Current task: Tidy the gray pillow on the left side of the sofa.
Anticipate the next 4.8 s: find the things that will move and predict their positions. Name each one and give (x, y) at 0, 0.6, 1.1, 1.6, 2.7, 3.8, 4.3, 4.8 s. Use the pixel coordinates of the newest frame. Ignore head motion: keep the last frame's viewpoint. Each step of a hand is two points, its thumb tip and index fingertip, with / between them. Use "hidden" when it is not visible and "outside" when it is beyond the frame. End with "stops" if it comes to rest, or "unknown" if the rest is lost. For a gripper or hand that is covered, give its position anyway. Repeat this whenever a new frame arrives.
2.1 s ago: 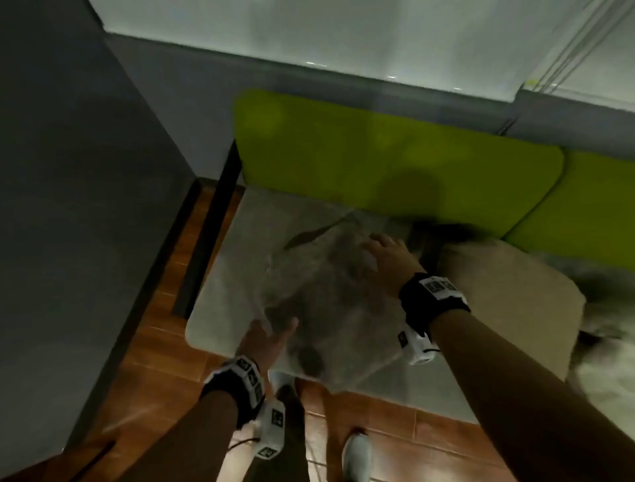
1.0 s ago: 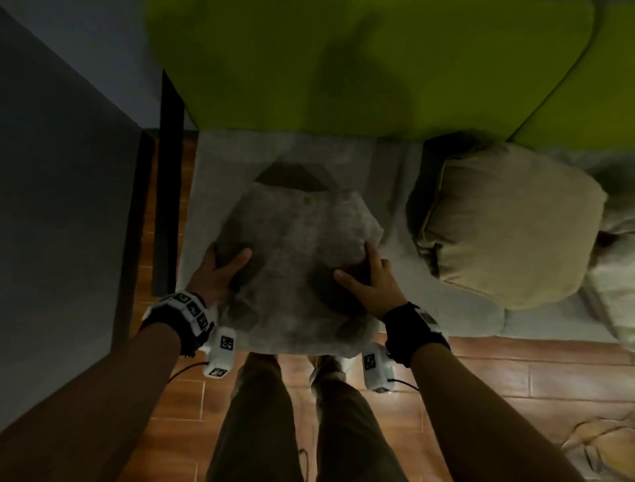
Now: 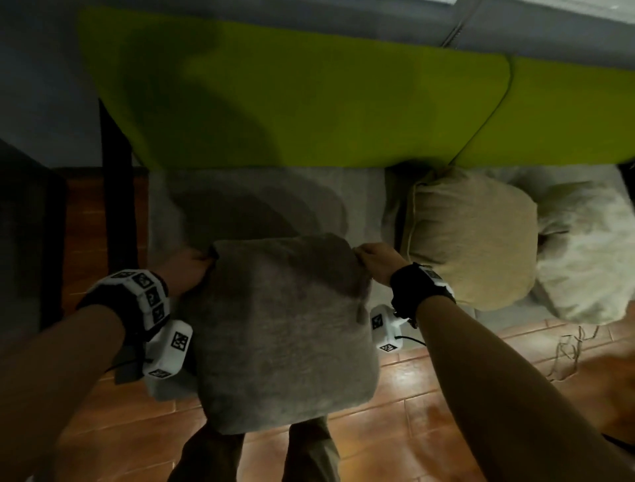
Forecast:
gray pillow: (286, 330) (296, 333) (294, 328) (292, 329) (296, 334) (299, 336) (297, 342) (300, 344)
left hand: (224, 257)/(216, 269) (260, 269)/(262, 241) (202, 251)/(189, 255) (190, 267)/(187, 270) (196, 265)/(187, 270) (193, 285)/(191, 271) (191, 289)/(184, 270) (188, 283)/(181, 269)
right hand: (354, 249)/(349, 261) (360, 258)/(347, 250) (372, 239)/(369, 237) (375, 237)/(365, 231) (377, 251)/(373, 249) (373, 243)/(374, 240) (376, 244)/(365, 241) (366, 245)/(358, 246)

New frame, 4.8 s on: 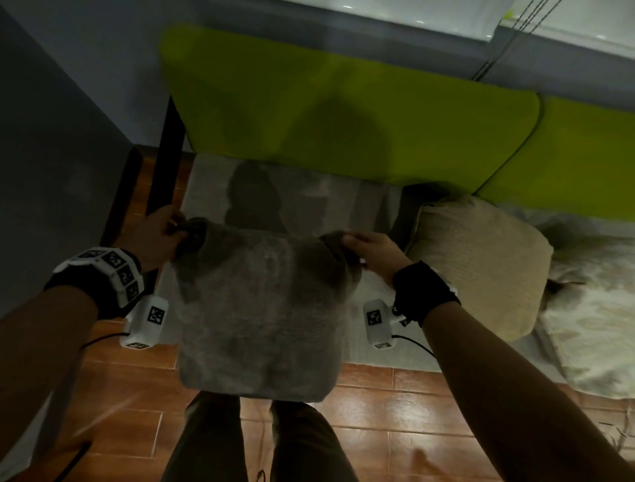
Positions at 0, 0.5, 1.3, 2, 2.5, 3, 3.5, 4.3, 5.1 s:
gray pillow: (264, 312) (265, 312) (265, 311) (273, 308) (272, 310) (277, 286) (283, 286) (282, 279) (276, 277)
left hand: (186, 236)/(185, 224) (185, 234)/(190, 221) (184, 232)/(178, 223) (188, 227)/(187, 213) (169, 208)/(178, 210) (267, 270)/(264, 227) (279, 308)/(278, 256) (271, 286)/(270, 249) (266, 227)/(265, 208)
right hand: (343, 240)/(338, 241) (364, 251)/(359, 245) (349, 249)/(361, 253) (377, 244)/(372, 239) (377, 237)/(374, 239) (323, 257)/(329, 230) (325, 272)/(338, 251) (324, 240)/(333, 215) (316, 233)/(319, 214)

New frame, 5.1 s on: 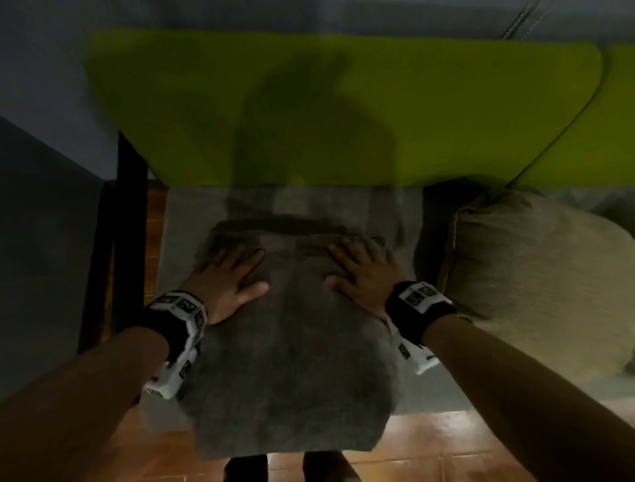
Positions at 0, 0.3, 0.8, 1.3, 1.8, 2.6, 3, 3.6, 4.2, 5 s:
gray pillow: (290, 343) (287, 352) (290, 357) (288, 357) (289, 357) (296, 349) (299, 353) (291, 365) (291, 379) (297, 373)
left hand: (266, 284)/(262, 250) (250, 308)/(252, 271) (200, 238)/(184, 235) (181, 238)/(184, 236) (183, 235)/(182, 233) (274, 322)/(254, 268) (269, 369)/(249, 311) (264, 419)/(255, 354) (216, 428)/(212, 383) (210, 466)/(215, 452)
right hand: (331, 276)/(331, 246) (322, 310)/(314, 272) (384, 244)/(400, 231) (392, 242)/(395, 225) (399, 240)/(400, 234) (337, 307)/(342, 263) (340, 320)/(341, 280) (302, 420)/(298, 356) (357, 454)/(352, 408) (388, 447)/(375, 429)

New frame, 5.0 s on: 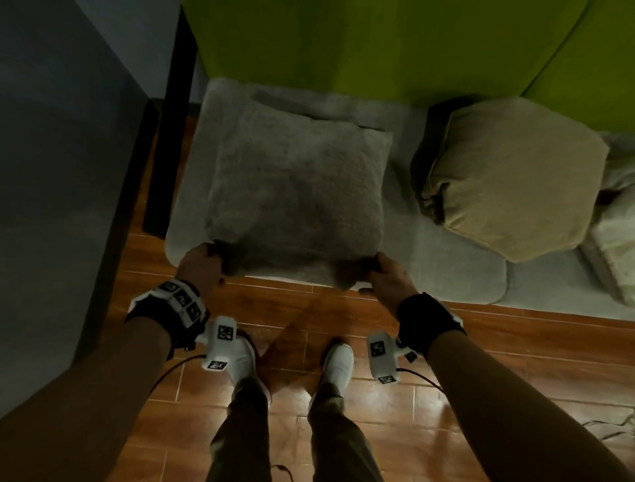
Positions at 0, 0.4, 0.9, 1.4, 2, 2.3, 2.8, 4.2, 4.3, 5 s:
left hand: (220, 255)/(224, 254) (226, 239)/(233, 242) (209, 240)/(213, 230) (190, 257)/(187, 262) (214, 218)/(206, 216) (207, 230)/(197, 216) (286, 241)/(264, 178) (271, 241)/(252, 179) (268, 242)/(249, 180) (208, 266)/(199, 276)
right hand: (364, 272)/(355, 257) (355, 260)/(355, 254) (369, 271)/(375, 263) (372, 276)/(371, 278) (367, 251)/(374, 248) (404, 273)/(403, 259) (304, 237)/(331, 201) (374, 297)/(378, 295) (386, 313)/(390, 308) (292, 277)/(312, 204)

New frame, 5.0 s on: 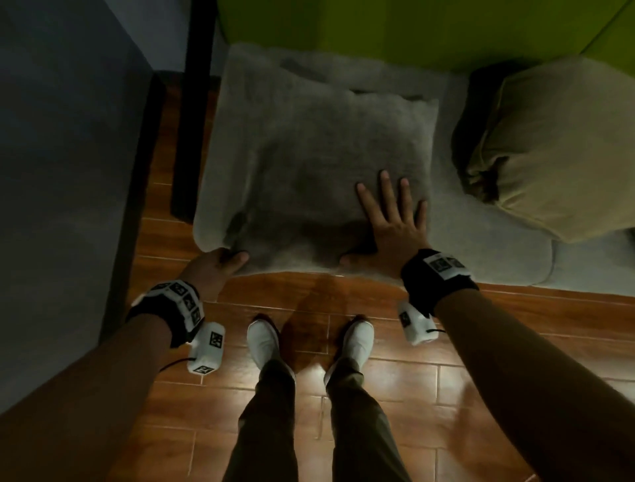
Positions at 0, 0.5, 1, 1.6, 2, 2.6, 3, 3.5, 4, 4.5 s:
left hand: (249, 252)/(237, 263) (221, 269)/(215, 265) (325, 220)/(310, 173) (316, 234)/(301, 184) (255, 139)/(247, 142) (247, 151)/(236, 158) (337, 218)/(313, 154) (321, 217)/(304, 152) (245, 252)/(241, 250) (232, 245)/(215, 228)
right hand: (341, 263)/(363, 184) (345, 255)/(362, 183) (340, 221)/(355, 178) (372, 245)/(395, 205) (433, 150)/(426, 163) (434, 169)/(432, 176) (352, 234)/(365, 184) (406, 233)/(438, 204) (417, 290)/(421, 277) (446, 276)/(443, 244)

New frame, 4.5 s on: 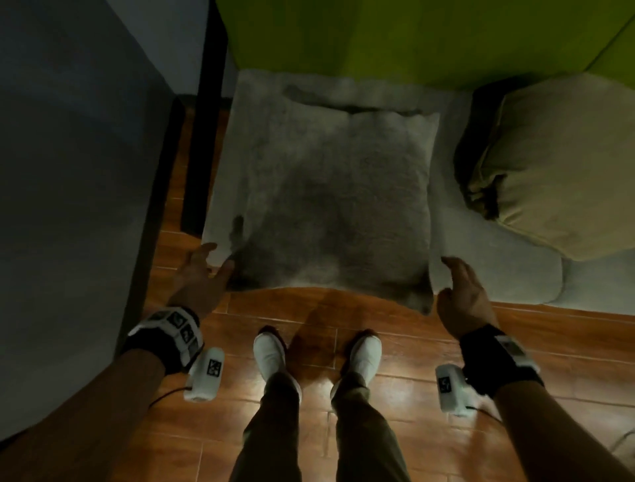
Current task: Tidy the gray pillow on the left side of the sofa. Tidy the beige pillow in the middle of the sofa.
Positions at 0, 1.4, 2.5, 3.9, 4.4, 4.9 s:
gray pillow: (339, 201) (336, 215) (334, 203) (289, 83) stops
beige pillow: (566, 164) (566, 164) (566, 164) (566, 164) (559, 175) (543, 157)
left hand: (231, 260)/(217, 245) (260, 91)/(255, 109) (296, 135)/(282, 131) (260, 105)/(253, 117) (551, 116)/(517, 93) (505, 137)/(479, 153)
right hand: (444, 293)/(441, 261) (433, 126)/(444, 142) (396, 143)/(415, 145) (371, 75)/(402, 43) outside outside

